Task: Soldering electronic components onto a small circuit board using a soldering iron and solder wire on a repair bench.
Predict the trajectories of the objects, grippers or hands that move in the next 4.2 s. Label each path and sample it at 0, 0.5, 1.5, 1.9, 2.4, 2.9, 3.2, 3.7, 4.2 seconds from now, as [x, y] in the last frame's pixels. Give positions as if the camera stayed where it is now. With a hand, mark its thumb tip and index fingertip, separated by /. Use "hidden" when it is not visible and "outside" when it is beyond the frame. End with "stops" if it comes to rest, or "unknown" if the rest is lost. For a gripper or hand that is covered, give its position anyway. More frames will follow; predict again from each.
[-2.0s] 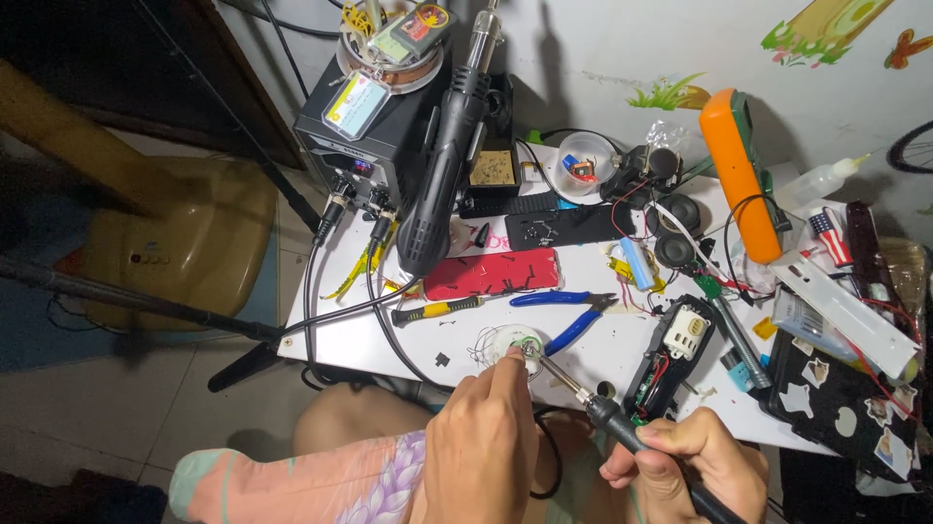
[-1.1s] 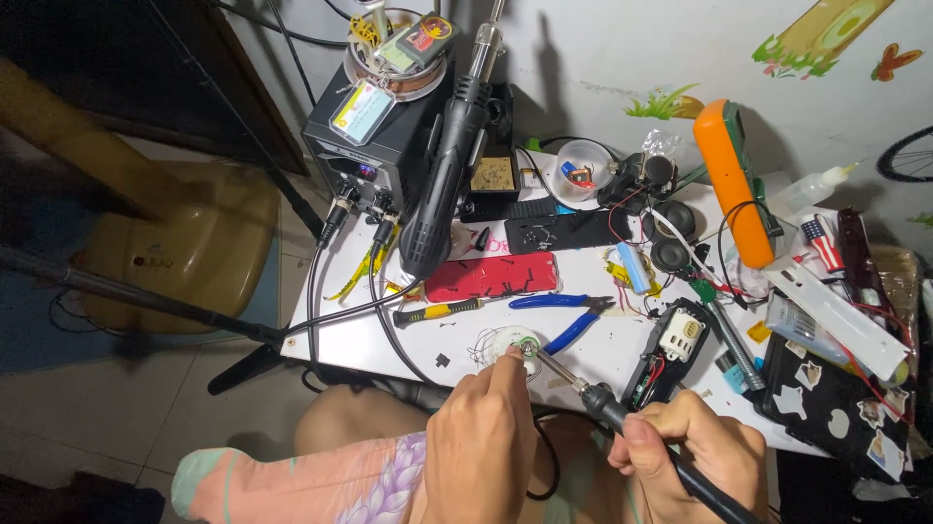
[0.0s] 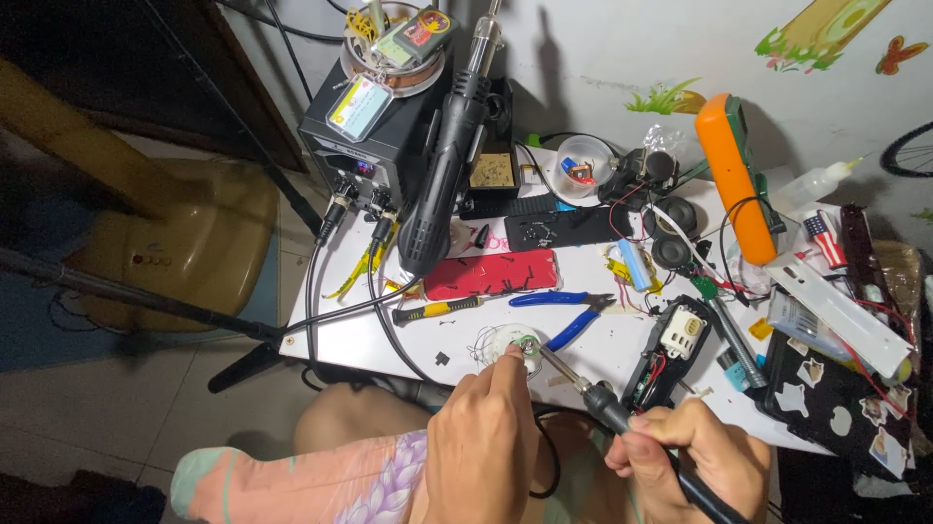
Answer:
black-handled soldering iron: [617, 416] [610, 423] [609, 425] [623, 418] [613, 417] [610, 412] [609, 413] [687, 414] [695, 434]
right hand: [627, 428]/[645, 448] [620, 436]/[635, 470] [616, 429]/[635, 478] [636, 425]/[647, 462] [620, 423]/[638, 461] [608, 420]/[645, 458] [605, 421]/[637, 456] [702, 432]/[712, 460] [711, 457]/[724, 474]

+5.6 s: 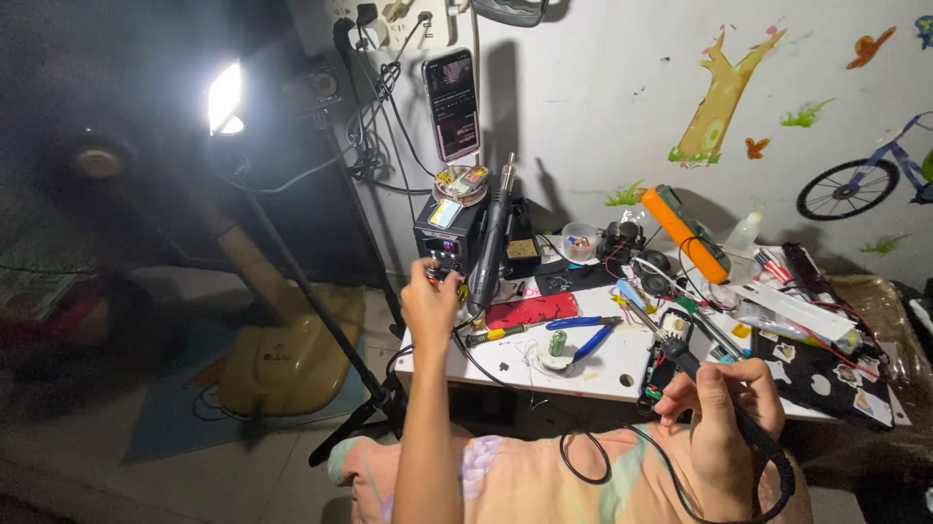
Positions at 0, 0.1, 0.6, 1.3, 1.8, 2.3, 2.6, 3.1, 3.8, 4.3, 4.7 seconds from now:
black-handled soldering iron: [688, 364] [695, 364] [725, 356] [932, 238] outside [799, 306] [728, 315] [718, 351] [597, 322] [624, 306] [605, 318]
orange and black screwdriver: [436, 272] hidden hidden hidden hidden hidden [501, 357] [523, 358] [523, 358] [542, 361] [552, 361]
left hand: [452, 278]/[437, 266] [447, 275]/[420, 234] [454, 274]/[446, 213] [477, 263]/[478, 247] [612, 296]/[617, 284] [513, 307]/[528, 305] [534, 357]/[525, 359] [545, 362]/[545, 352] [545, 361]/[544, 348] [561, 361]/[561, 343] [569, 368]/[566, 338]
right hand: [710, 371]/[716, 378] [716, 372]/[721, 375] [747, 369]/[754, 369] outside outside [863, 293]/[831, 300] [779, 302]/[764, 310] [771, 351]/[748, 358] [568, 351]/[587, 322] [597, 343]/[613, 311] [575, 364]/[596, 318]

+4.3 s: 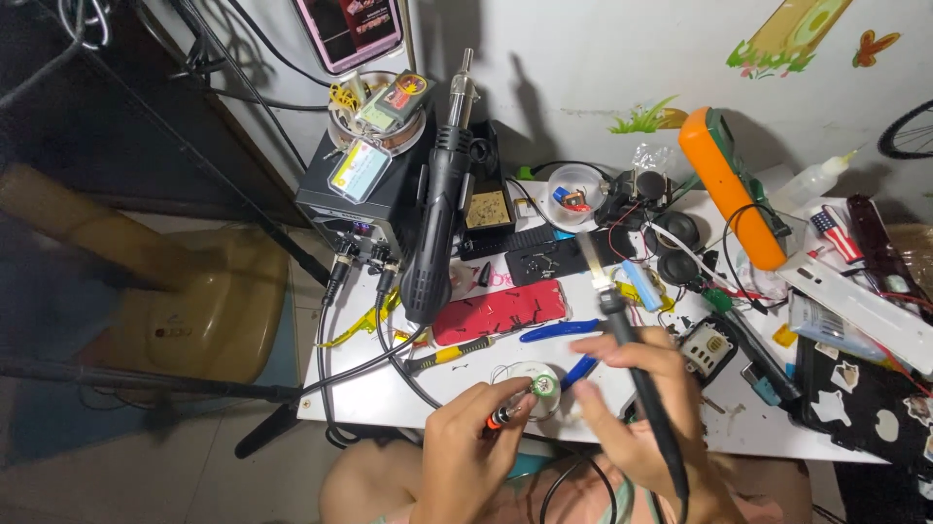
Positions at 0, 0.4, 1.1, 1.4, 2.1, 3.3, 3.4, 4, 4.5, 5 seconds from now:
black-handled soldering iron: [628, 342] [595, 347] [593, 349] [591, 348] [736, 358] [882, 390] [833, 388] [673, 404] [576, 363] [566, 359]
orange and black screwdriver: [500, 418] [514, 411] [515, 411] [516, 409] [468, 406] [621, 308] stops
thin solder wire: [506, 383] [506, 383] [506, 383] [506, 383] [506, 383] [506, 383] [506, 383] [513, 436] [526, 400] [530, 401]
left hand: [528, 413]/[529, 387] [539, 417]/[536, 376] [540, 417]/[538, 377] [541, 416]/[539, 377] [541, 427]/[498, 350] [527, 489]/[527, 440] outside/[518, 464] [510, 443]/[511, 444] [529, 404]/[542, 387] [537, 409]/[544, 396]
right hand: [583, 392]/[614, 358] [547, 410]/[582, 356] [547, 405]/[583, 360] [549, 405]/[579, 360] [668, 424]/[713, 358] outside [906, 439]/[887, 388] [739, 432]/[704, 414] [552, 414]/[576, 403] [551, 413]/[557, 391]

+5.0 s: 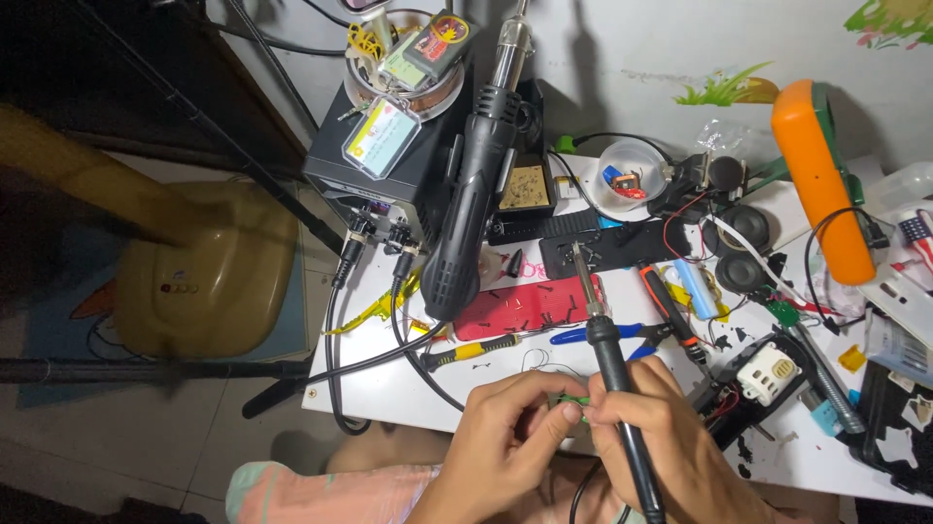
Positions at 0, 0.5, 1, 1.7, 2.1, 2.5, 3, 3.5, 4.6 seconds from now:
black-handled soldering iron: [612, 364] [627, 356] [710, 363] [633, 373] [636, 354] [705, 369] [762, 451] [740, 465] [717, 505]
thin solder wire: [561, 399] [574, 398] [540, 382] [564, 442] [561, 445] [557, 449] [575, 440] [585, 429] [570, 418]
left hand: [575, 416]/[582, 400] [575, 415]/[583, 402] [545, 425]/[552, 419] [584, 465]/[569, 418] [585, 434]/[580, 399] [547, 452]/[542, 437] [578, 449]/[567, 455] [590, 435]/[579, 443] [570, 441]/[566, 420]
right hand: [588, 419]/[601, 401] [599, 407]/[620, 394] [687, 427]/[729, 418] [594, 442]/[638, 414] [602, 404]/[635, 391] [758, 429]/[721, 404] [810, 471]/[816, 455] [777, 475]/[784, 455] [761, 515]/[752, 522]

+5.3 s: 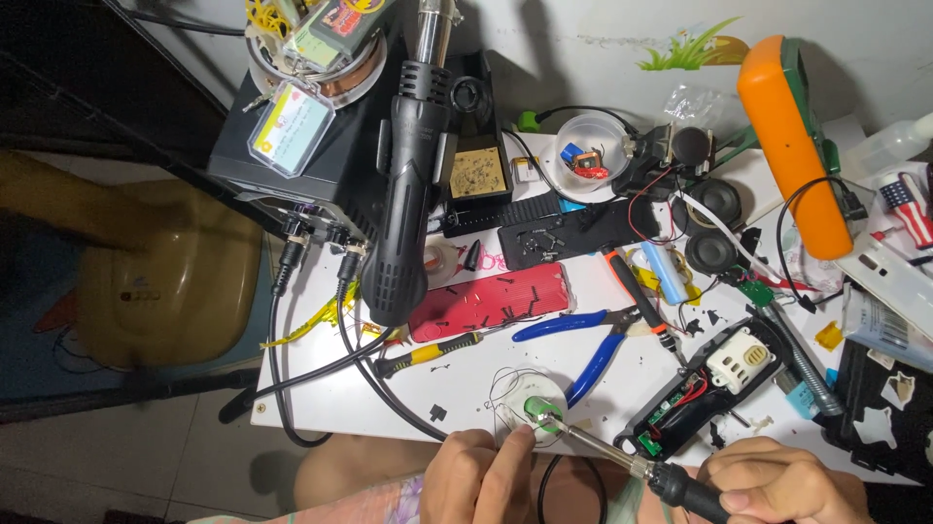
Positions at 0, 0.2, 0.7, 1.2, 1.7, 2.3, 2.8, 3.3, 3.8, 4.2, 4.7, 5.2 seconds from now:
thin solder wire: [532, 425] [532, 422] [528, 425] [529, 426] [530, 426] [530, 422] [502, 427] [522, 441] [529, 430] [533, 427] stops
left hand: [534, 442]/[530, 428] [529, 435]/[527, 426] [525, 443]/[519, 430] [524, 445]/[518, 433] [527, 440]/[525, 431] [533, 449]/[531, 426] [512, 456]/[508, 441] [530, 471]/[528, 454] [523, 471]/[522, 440] [527, 466]/[526, 436] [525, 472]/[529, 440] [529, 463]/[529, 432]
right hand: [722, 515]/[751, 500] [721, 515]/[751, 499] [715, 511]/[745, 497] [716, 503]/[753, 503] [706, 509]/[747, 505] [701, 505]/[740, 510] stops

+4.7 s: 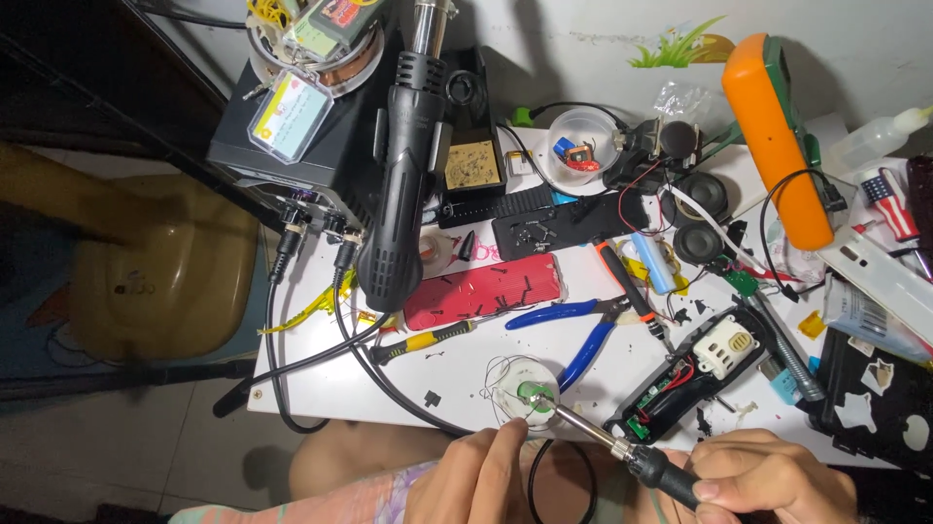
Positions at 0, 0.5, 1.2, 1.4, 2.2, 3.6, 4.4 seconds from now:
left hand: [517, 457]/[521, 426] [521, 449]/[522, 417] [517, 447]/[521, 419] [521, 450]/[523, 418] [524, 452]/[527, 417] [528, 438]/[527, 414] [527, 430]/[527, 410]

